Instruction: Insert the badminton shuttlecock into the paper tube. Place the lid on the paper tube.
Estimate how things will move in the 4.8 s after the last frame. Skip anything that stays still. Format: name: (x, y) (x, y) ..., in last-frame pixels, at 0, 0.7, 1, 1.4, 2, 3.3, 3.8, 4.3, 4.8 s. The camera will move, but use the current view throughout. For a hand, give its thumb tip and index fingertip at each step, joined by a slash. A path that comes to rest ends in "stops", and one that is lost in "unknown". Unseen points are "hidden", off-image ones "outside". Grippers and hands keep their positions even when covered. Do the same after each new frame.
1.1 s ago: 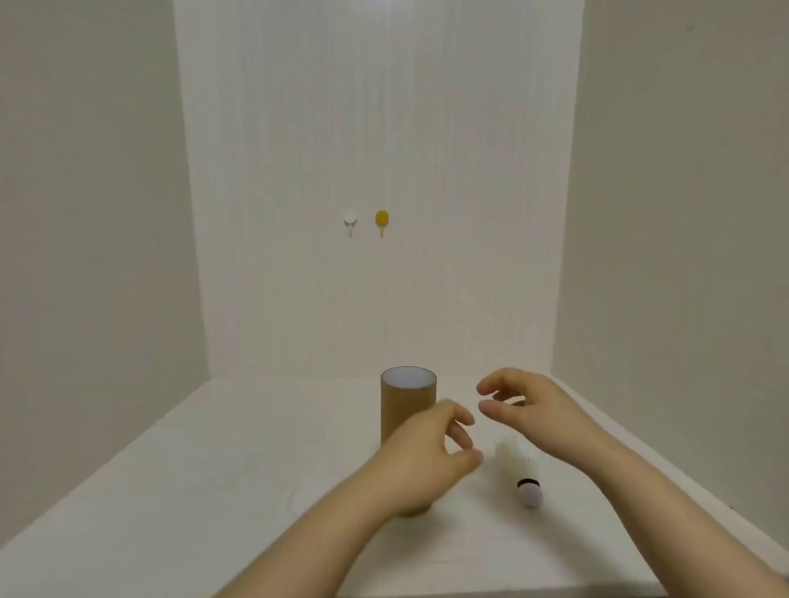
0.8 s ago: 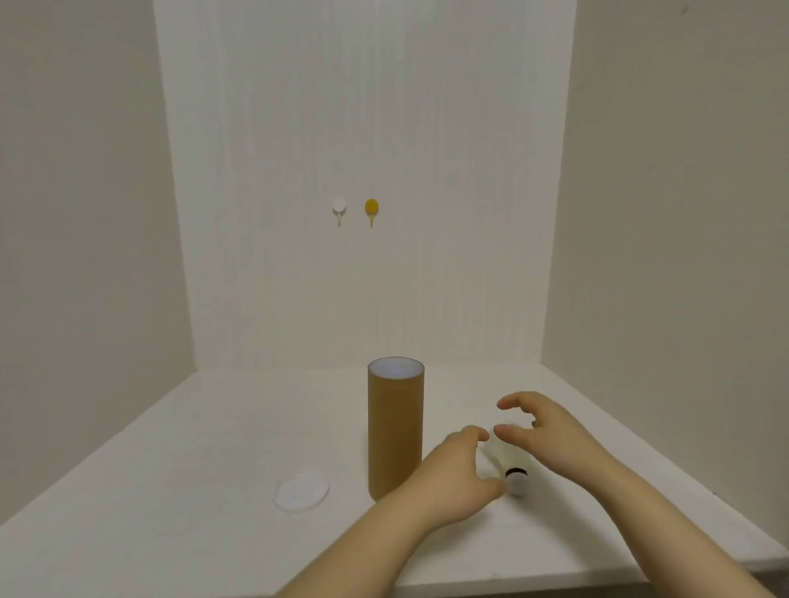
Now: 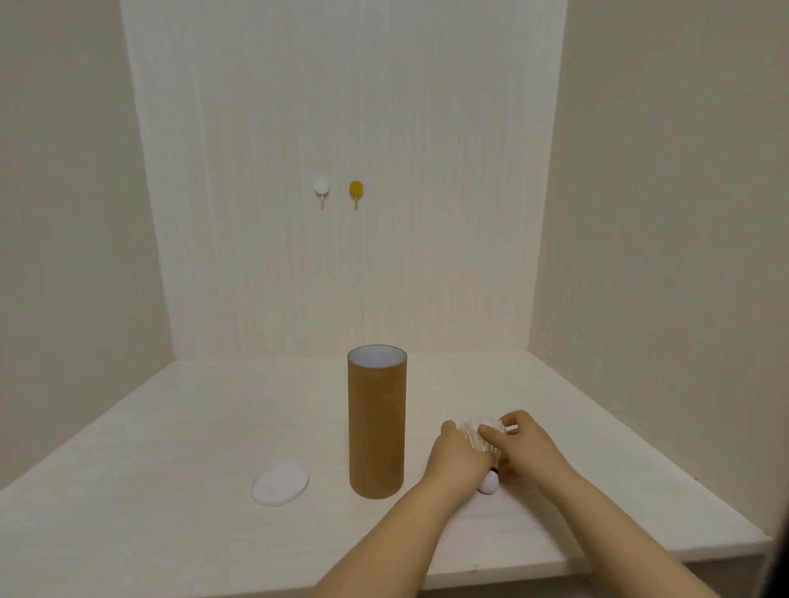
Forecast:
white badminton shuttlecock: (485, 450) (465, 353) (411, 317) (375, 319) (380, 357) (382, 357) (382, 357) (382, 357) hidden
round white plastic lid: (281, 482) (281, 482) (281, 482) (281, 482) (281, 482) hidden (271, 486) (269, 453) (335, 345)
left hand: (491, 455)/(470, 435) (472, 344)/(441, 295) (416, 309)/(406, 269) (377, 320)/(365, 291) (365, 354)/(362, 370) (279, 474)/(273, 422) (278, 496)/(264, 470) (271, 472)/(264, 418) (336, 357)/(324, 313)
right hand: (479, 427)/(495, 426) (471, 328)/(480, 324) (423, 296)/(429, 284) (379, 309)/(387, 299) (387, 356)/(387, 364) (283, 479)/(292, 438) (275, 489)/(289, 484) (263, 470)/(293, 420) (339, 352)/(363, 309)

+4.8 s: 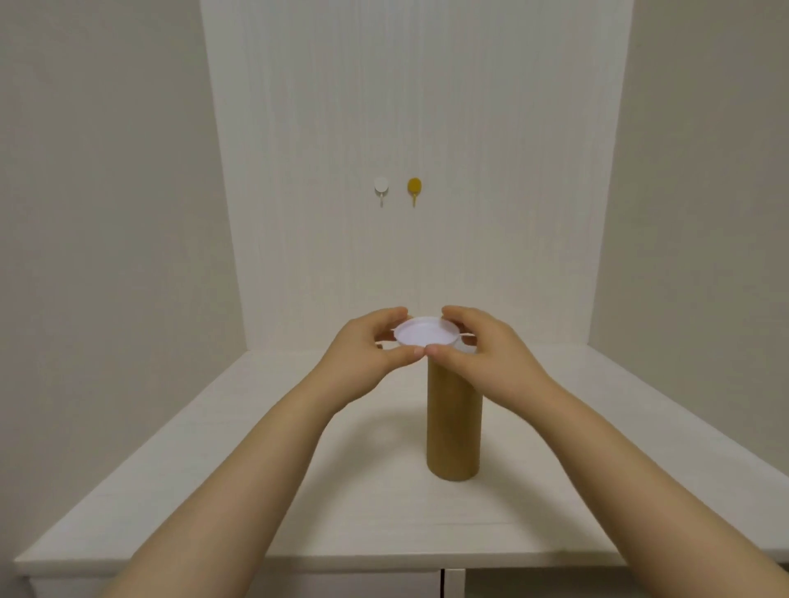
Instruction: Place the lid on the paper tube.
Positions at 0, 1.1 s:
round white plastic lid: (427, 333) (456, 342)
left hand: (423, 344)/(406, 304) (449, 344)/(437, 325)
right hand: (426, 340)/(442, 300) (455, 352)/(459, 327)

